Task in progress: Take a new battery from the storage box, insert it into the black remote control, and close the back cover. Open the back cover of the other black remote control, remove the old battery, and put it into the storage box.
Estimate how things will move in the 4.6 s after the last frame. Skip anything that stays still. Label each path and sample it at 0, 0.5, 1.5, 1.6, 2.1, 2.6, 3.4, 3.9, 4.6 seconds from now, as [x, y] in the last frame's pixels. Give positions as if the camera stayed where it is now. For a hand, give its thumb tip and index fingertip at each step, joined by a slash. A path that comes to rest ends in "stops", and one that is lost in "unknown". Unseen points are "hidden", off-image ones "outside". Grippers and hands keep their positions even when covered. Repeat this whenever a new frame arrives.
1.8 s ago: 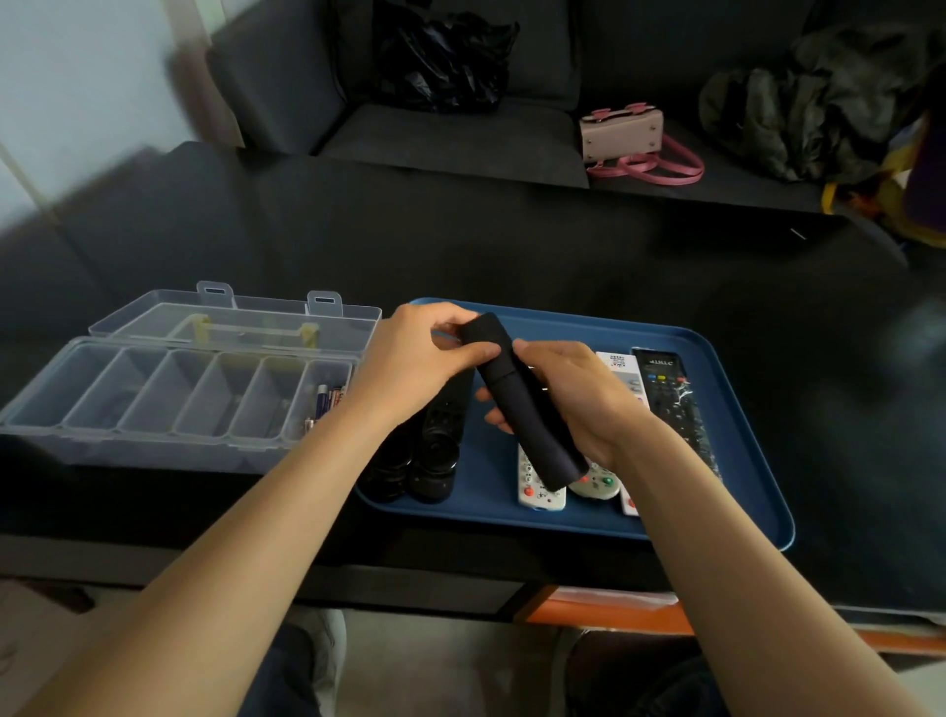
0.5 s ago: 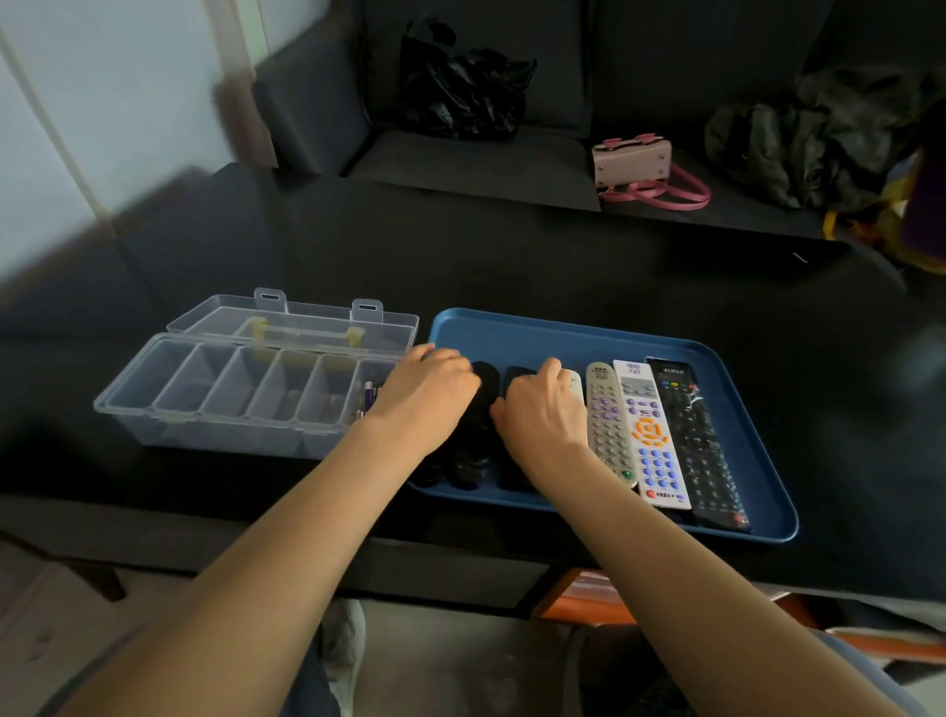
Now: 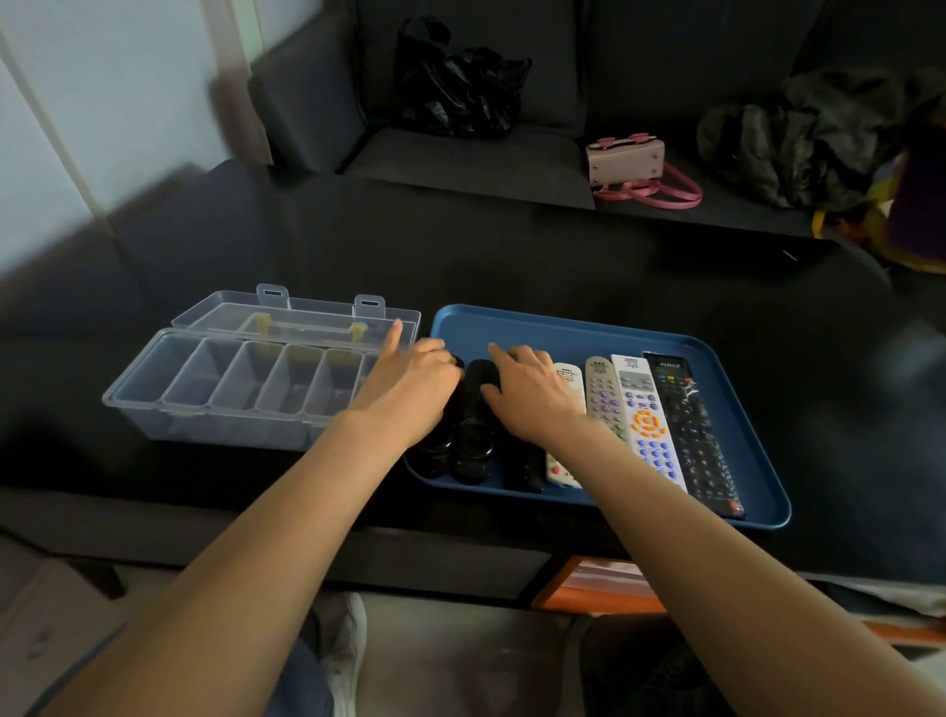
rounded glossy black remote control: [473, 421] [474, 411] [529, 375] [527, 378] [510, 365] [505, 367] [548, 360] [527, 367] [523, 368]
black battery cover: hidden hidden [500, 324] [497, 327] [479, 320] [472, 322] [487, 388] [480, 393] [480, 393]
purple and silver battery: hidden hidden hidden hidden hidden hidden [523, 313] [493, 322] [488, 321]
purple and silver battery: hidden hidden hidden hidden hidden hidden [533, 312] [503, 320] [497, 318]
left hand: [430, 385]/[465, 363] [424, 380]/[453, 369] [496, 315]/[493, 293] [496, 321]/[495, 301] [480, 310]/[476, 297] [471, 315]/[473, 290] [477, 394]/[504, 385] [493, 335]/[485, 294] [487, 322]/[478, 301]
right hand: [484, 381]/[493, 344] [473, 369]/[487, 335] [518, 310]/[481, 344] [515, 315]/[476, 352] [499, 347]/[477, 360] [494, 341]/[478, 364] [548, 331]/[524, 344] [517, 341]/[494, 348] [511, 339]/[492, 341]

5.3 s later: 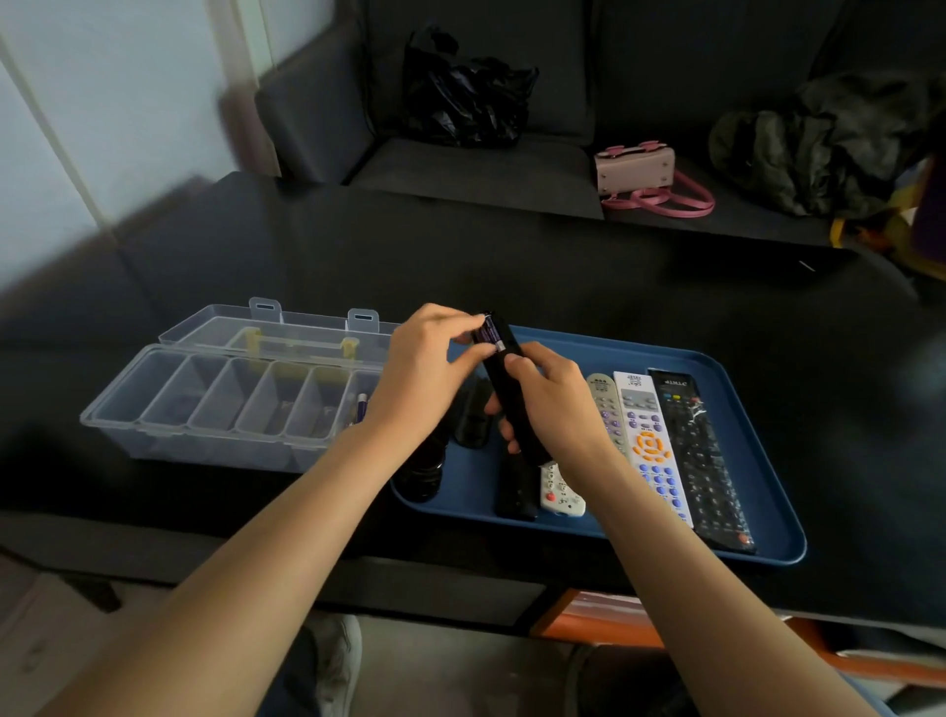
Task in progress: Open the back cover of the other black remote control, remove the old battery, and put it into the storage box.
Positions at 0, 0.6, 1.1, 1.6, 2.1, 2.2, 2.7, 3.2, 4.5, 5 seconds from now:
purple and silver battery: [485, 334] [477, 345] [478, 352] [470, 359] [469, 359] [472, 363] [483, 354] [486, 339] stops
purple and silver battery: [494, 333] [485, 342] [486, 349] [478, 356] [477, 356] [479, 360] [488, 351] [493, 336] [496, 342] [500, 350]
left hand: [488, 347]/[482, 315] [468, 327]/[472, 323] [481, 333]/[471, 319] [454, 328]/[462, 329] [451, 334]/[460, 336] [459, 335]/[463, 337] [468, 332]/[475, 333] [469, 324]/[480, 323] [473, 327]/[486, 329] [490, 338]/[486, 317]
right hand: [509, 355]/[490, 356] [494, 355]/[479, 364] [497, 359]/[482, 370] [495, 371]/[484, 380] [490, 369]/[487, 380] [490, 370]/[488, 382] [498, 363]/[496, 379] [503, 343]/[497, 360] [510, 352]/[504, 364] [509, 352]/[503, 376]

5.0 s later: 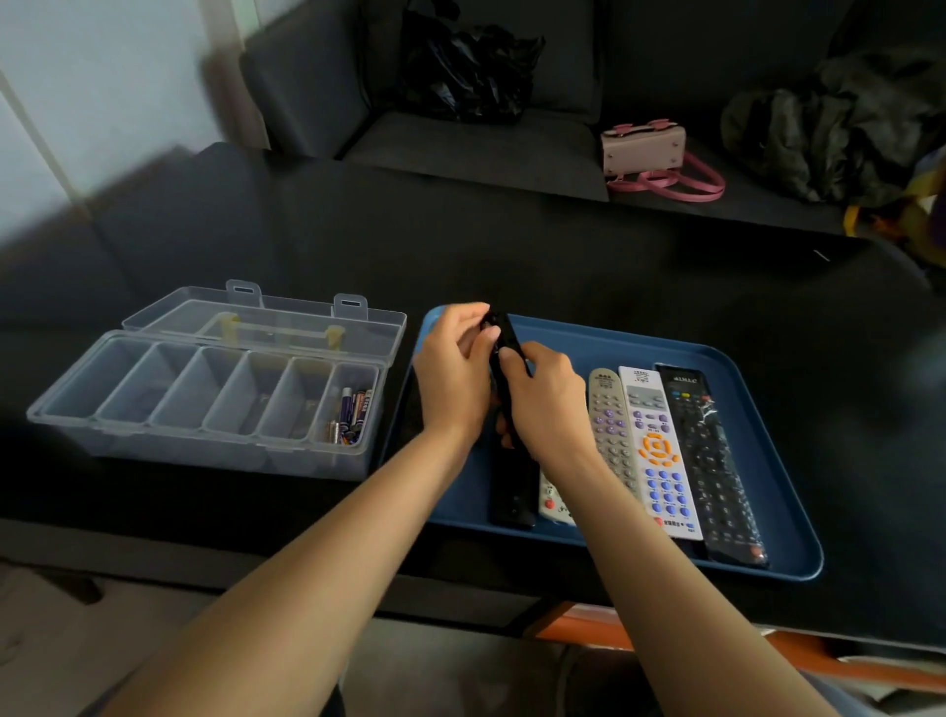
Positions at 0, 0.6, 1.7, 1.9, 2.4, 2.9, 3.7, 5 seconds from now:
rounded glossy black remote control: [510, 380] [524, 396] [533, 389] [533, 388] [522, 385] [518, 386] [515, 385] [470, 390]
purple and silver battery: [486, 328] hidden hidden hidden [482, 359] hidden hidden [357, 348]
purple and silver battery: [498, 343] [502, 354] [504, 341] [497, 335] [491, 332] [488, 331] [487, 333] [366, 344]
left hand: [487, 329]/[484, 305] [471, 381]/[468, 375] [469, 320]/[470, 325] [512, 338]/[500, 317] [494, 336]/[487, 335] [494, 350]/[497, 350] [494, 356]/[495, 361] [370, 345]/[358, 365]
right hand: [507, 345]/[500, 371] [520, 357]/[509, 379] [528, 347]/[509, 366] [526, 344]/[505, 360] [515, 346]/[498, 360] [513, 350]/[497, 369] [511, 349]/[498, 371] [463, 355]/[450, 369]

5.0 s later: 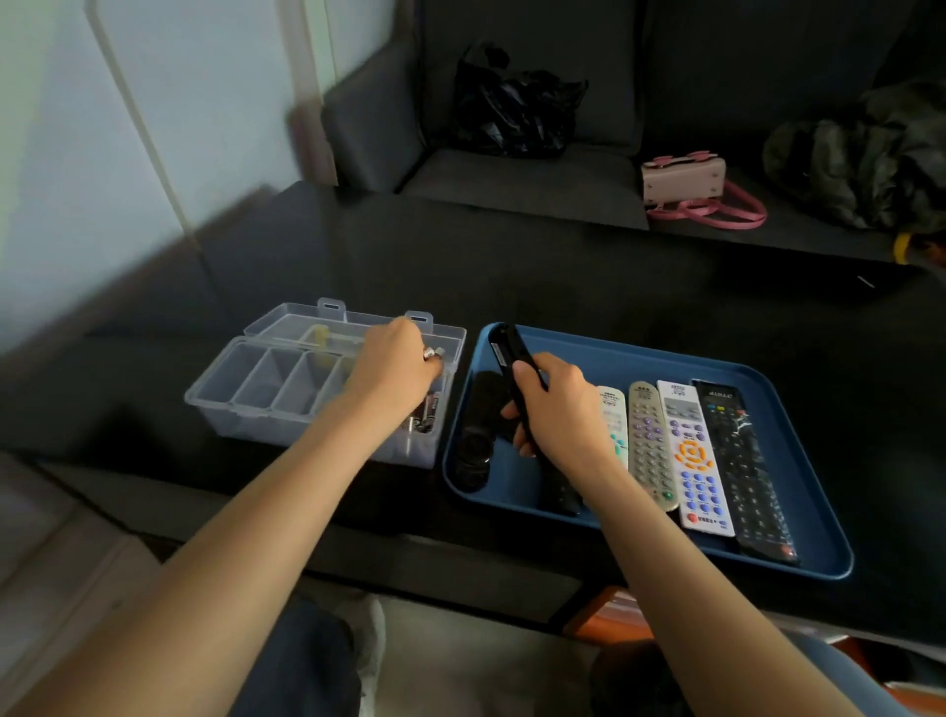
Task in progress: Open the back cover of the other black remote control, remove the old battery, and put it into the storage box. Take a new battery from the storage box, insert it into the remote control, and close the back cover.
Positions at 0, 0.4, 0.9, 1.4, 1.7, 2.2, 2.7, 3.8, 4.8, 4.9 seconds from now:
rounded glossy black remote control: [525, 392] [499, 394] [339, 366] [289, 384] [292, 384] [296, 384] [284, 385] [313, 390] [484, 370] [488, 370]
purple and silver battery: [430, 355] hidden hidden hidden hidden hidden hidden [198, 329] [402, 314] [405, 317]
purple and silver battery: [438, 352] hidden hidden hidden hidden hidden hidden [254, 342] [436, 316] [444, 315]
left hand: [441, 353]/[431, 369] [424, 396]/[420, 374] [218, 348]/[238, 343] [238, 388]/[238, 402] [257, 389]/[249, 388] [247, 390]/[242, 392] [241, 384]/[256, 381] [228, 328]/[247, 325] [435, 316]/[451, 312] [434, 313]/[446, 311]
right hand: [520, 362]/[508, 374] [493, 355]/[481, 369] [328, 329]/[317, 338] [279, 353]/[270, 360] [283, 354]/[273, 363] [287, 352]/[282, 365] [275, 353]/[274, 364] [296, 358]/[288, 369] [476, 338]/[454, 349] [479, 336]/[457, 347]

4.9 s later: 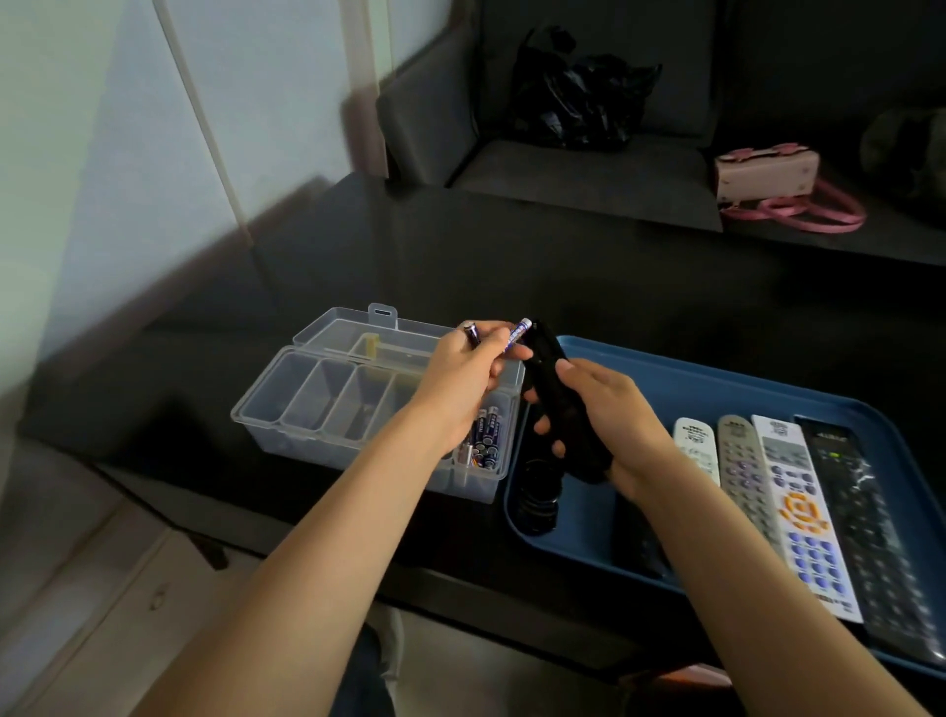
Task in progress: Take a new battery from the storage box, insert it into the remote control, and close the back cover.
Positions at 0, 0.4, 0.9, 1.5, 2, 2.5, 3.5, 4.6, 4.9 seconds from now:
rounded glossy black remote control: [565, 401] [565, 408] [560, 416] [575, 398] [583, 410] [583, 412] [592, 407] [613, 416] [613, 419]
purple and silver battery: [471, 334] [488, 345] [509, 359] [535, 375] [539, 390] [548, 375] [567, 344] [586, 362] [592, 361]
purple and silver battery: [516, 334] [514, 344] [514, 358] [551, 343] [559, 364] [556, 364] hidden hidden hidden
left hand: [505, 331]/[518, 330] [507, 311]/[500, 323] [517, 328]/[501, 333] [544, 348]/[546, 325] [542, 366]/[557, 335] [559, 332]/[571, 345] [582, 352]/[579, 327] [600, 364]/[595, 344] [607, 364]/[607, 342]
right hand: [556, 360]/[530, 371] [555, 372]/[537, 377] [547, 378]/[526, 381] [570, 359]/[548, 379] [580, 374]/[555, 390] [574, 368]/[552, 378] [598, 367]/[563, 376] [619, 378]/[586, 390] [619, 377]/[587, 393]

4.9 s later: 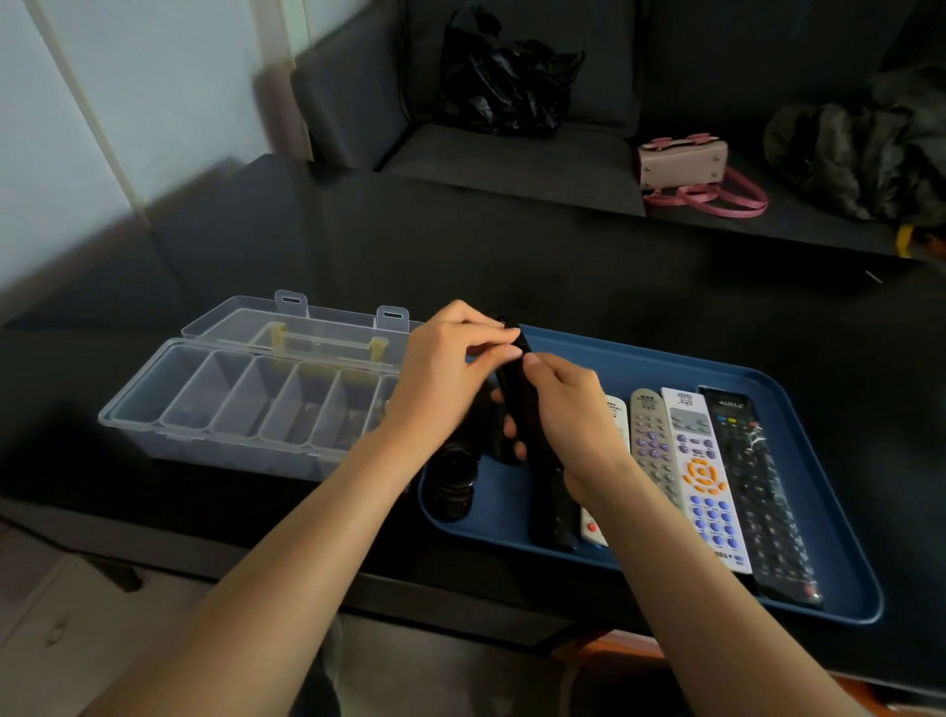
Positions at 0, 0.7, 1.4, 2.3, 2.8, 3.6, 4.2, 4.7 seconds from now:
rounded glossy black remote control: [523, 398] [555, 404] [593, 406] [575, 404] [577, 412] [563, 369] [565, 380] [566, 380]
black battery cover: [500, 438] [500, 438] [540, 375] [533, 382] [536, 391] [526, 351] [530, 368] [533, 369]
purple and silver battery: [502, 341] [518, 338] [570, 352] hidden hidden hidden hidden hidden
purple and silver battery: hidden [531, 336] [582, 350] hidden hidden hidden hidden hidden
left hand: [515, 342]/[515, 321] [546, 337]/[528, 315] [517, 357]/[508, 356] [518, 403]/[541, 360] [522, 408]/[552, 372] [543, 391]/[554, 346] [537, 402]/[549, 356] [547, 400]/[558, 351]
right hand: [527, 355]/[498, 372] [561, 364]/[531, 381] [601, 378]/[572, 379] [575, 431]/[573, 398] [576, 368]/[561, 402] [603, 342]/[602, 366] [594, 351]/[589, 367] [596, 355]/[590, 366]

